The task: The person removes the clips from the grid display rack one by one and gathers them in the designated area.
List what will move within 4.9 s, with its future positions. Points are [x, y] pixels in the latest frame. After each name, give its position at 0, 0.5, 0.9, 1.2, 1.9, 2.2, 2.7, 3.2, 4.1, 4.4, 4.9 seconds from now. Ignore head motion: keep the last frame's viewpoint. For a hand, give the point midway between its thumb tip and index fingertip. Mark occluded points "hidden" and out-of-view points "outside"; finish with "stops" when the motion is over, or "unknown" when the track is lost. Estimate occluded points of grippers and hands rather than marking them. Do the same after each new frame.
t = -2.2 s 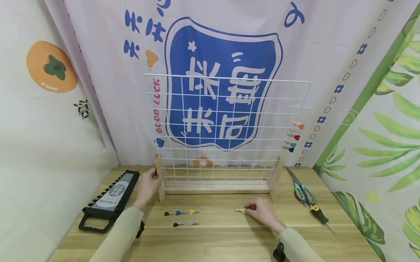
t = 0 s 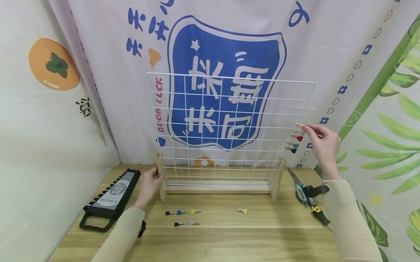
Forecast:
wooden clip with orange heart: [301, 126] [301, 127] [306, 127] [304, 140] [267, 192] [261, 204] [257, 211] stops
right hand: [300, 126] [301, 126] [306, 128] [302, 140] [264, 191] [257, 203] [253, 208] [252, 211] [291, 151] [299, 134] [298, 132]

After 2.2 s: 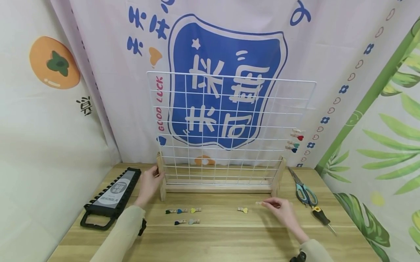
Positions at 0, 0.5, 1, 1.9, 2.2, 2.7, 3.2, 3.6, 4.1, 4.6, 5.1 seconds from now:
wooden clip with orange heart: [261, 203] [257, 210] stops
wooden clip with pale gray heart: [298, 131] [298, 131] [298, 131] [298, 131] [298, 131] [299, 131] [301, 131] [306, 135] [284, 177] [271, 210] [269, 213]
right hand: [257, 202] [253, 208] [252, 211] [292, 150] [300, 134] [298, 132] [301, 131] [305, 137] [283, 179] [269, 209] [266, 212]

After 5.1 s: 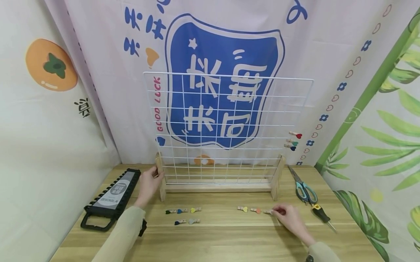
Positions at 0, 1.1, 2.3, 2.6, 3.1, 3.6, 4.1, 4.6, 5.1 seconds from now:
wooden clip with red heart: [296, 135] [296, 135] [296, 136] [300, 138] [282, 166] [256, 202] [246, 217] [243, 220] [243, 220]
right hand: [266, 210] [296, 150] [295, 137] [298, 141] [281, 169] [252, 203] [241, 216] stops

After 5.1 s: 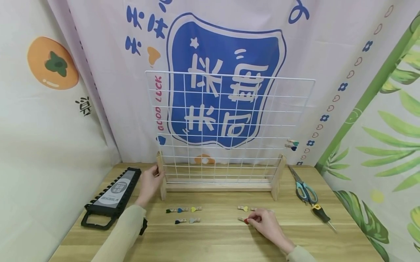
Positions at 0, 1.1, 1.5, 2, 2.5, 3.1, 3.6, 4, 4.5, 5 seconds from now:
wooden clip with teal heart: [293, 143] [293, 143] [294, 142] [294, 142] [294, 142] [297, 144] [294, 156] [280, 182] [270, 205] [261, 219]
right hand: [242, 218] [293, 146] [292, 143] [293, 144] [293, 144] [296, 145] [292, 159] [279, 183] [268, 206] [259, 218]

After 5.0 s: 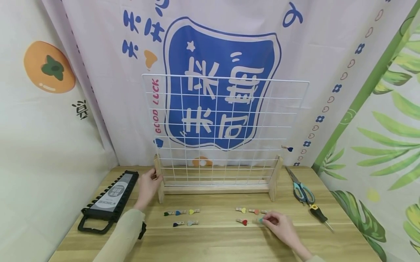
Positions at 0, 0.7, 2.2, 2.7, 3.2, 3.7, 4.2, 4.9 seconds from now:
right hand: [256, 219] [254, 224] [287, 150] [285, 149] [285, 150] [285, 150] [286, 150] [288, 152]

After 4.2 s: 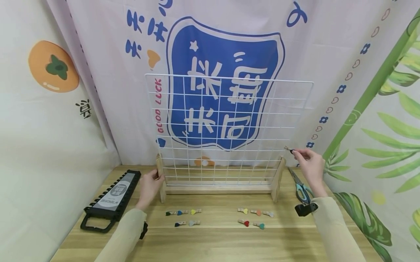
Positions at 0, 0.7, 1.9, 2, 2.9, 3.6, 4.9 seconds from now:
wooden clip with navy heart: [290, 150] [293, 151] [286, 185] [284, 190] [274, 221] [273, 226] [272, 226]
right hand: [289, 151] [291, 153] [284, 186] [282, 191] [271, 221] [270, 226] [270, 226]

